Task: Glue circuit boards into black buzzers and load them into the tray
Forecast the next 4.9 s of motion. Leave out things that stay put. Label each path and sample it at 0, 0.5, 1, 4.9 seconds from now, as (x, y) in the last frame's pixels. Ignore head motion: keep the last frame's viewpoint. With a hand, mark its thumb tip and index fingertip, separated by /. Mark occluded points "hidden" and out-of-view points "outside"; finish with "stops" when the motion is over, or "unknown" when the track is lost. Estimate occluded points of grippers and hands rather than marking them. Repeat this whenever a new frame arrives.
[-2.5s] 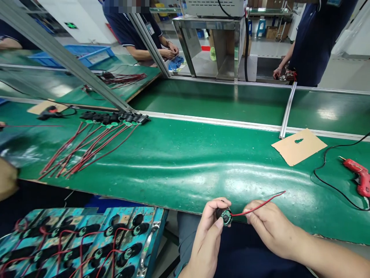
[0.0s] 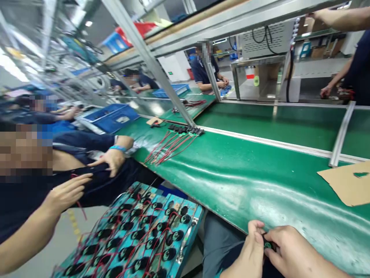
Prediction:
black buzzer with red wire: (268, 244) (244, 247) outside hidden
left hand: (257, 231)/(266, 227) (253, 253)/(249, 241) outside (221, 142)/(219, 141)

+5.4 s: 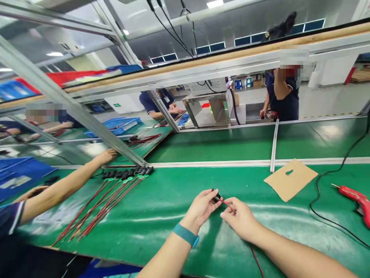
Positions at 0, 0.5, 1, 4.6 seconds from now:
black buzzer with red wire: (216, 198) (214, 244) (218, 269) (257, 208)
red hot glue gun: (357, 199) (357, 199) (357, 199) (310, 162)
left hand: (218, 191)/(215, 192) (215, 247)/(218, 233) (220, 275)/(225, 259) (256, 194)/(261, 195)
right hand: (222, 215)/(222, 206) (229, 247)/(225, 248) (230, 269)/(233, 276) (311, 170)/(312, 168)

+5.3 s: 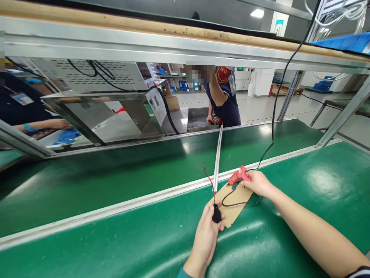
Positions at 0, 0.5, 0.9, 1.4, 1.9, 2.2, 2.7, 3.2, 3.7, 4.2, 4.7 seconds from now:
black buzzer with red wire: (217, 215) (218, 214) (190, 251) outside outside outside outside outside stops
red hot glue gun: (239, 177) (232, 200) (222, 235) outside outside outside outside outside outside outside outside
left hand: (214, 203)/(219, 201) (213, 203)/(218, 205) (184, 238)/(196, 233) outside outside outside outside outside outside outside outside

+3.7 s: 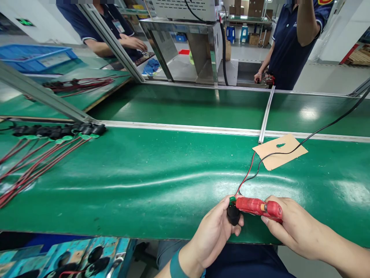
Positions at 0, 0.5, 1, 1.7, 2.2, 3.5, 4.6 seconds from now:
black buzzer with red wire: (234, 213) (233, 213) (233, 214) (233, 213) (233, 214) (226, 216) (228, 225)
red hot glue gun: (258, 208) (258, 208) (255, 217) (260, 221) (261, 221) (348, 181) (348, 181)
left hand: (230, 196)/(242, 202) (230, 196)/(241, 204) (231, 197)/(243, 199) (232, 197)/(240, 208) (234, 200)/(238, 213) (226, 203)/(235, 214) (227, 221)/(235, 227)
right hand: (267, 215)/(272, 225) (269, 216)/(273, 224) (266, 223)/(267, 228) (270, 228)/(274, 234) (271, 227)/(275, 234) (305, 194)/(301, 186) (239, 220)/(239, 231)

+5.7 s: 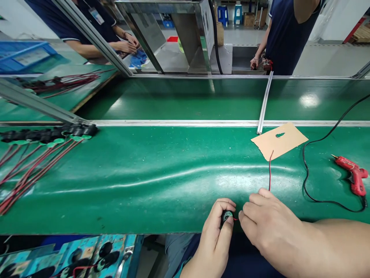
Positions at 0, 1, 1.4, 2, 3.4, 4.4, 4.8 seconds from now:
black buzzer with red wire: (228, 218) (225, 216) (218, 210) (220, 214) (223, 215) (225, 218) (227, 218)
left hand: (229, 214)/(236, 216) (227, 216)/(229, 212) (218, 207)/(224, 203) (221, 213)/(225, 208) (221, 216)/(226, 206) (224, 223)/(229, 213) (228, 224)/(230, 215)
right hand: (242, 224)/(245, 229) (233, 225)/(232, 220) (228, 215)/(225, 219) (231, 218)/(228, 224) (238, 219)/(232, 218) (234, 242)/(224, 225) (234, 245)/(227, 230)

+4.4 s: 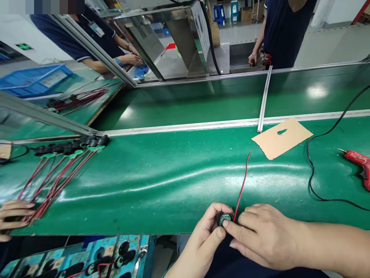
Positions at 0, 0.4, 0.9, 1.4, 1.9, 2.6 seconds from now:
black buzzer with red wire: (225, 220) (227, 220) (191, 248) outside outside hidden
left hand: (223, 225)/(230, 215) (228, 226)/(231, 216) (193, 246)/(198, 235) outside outside unknown

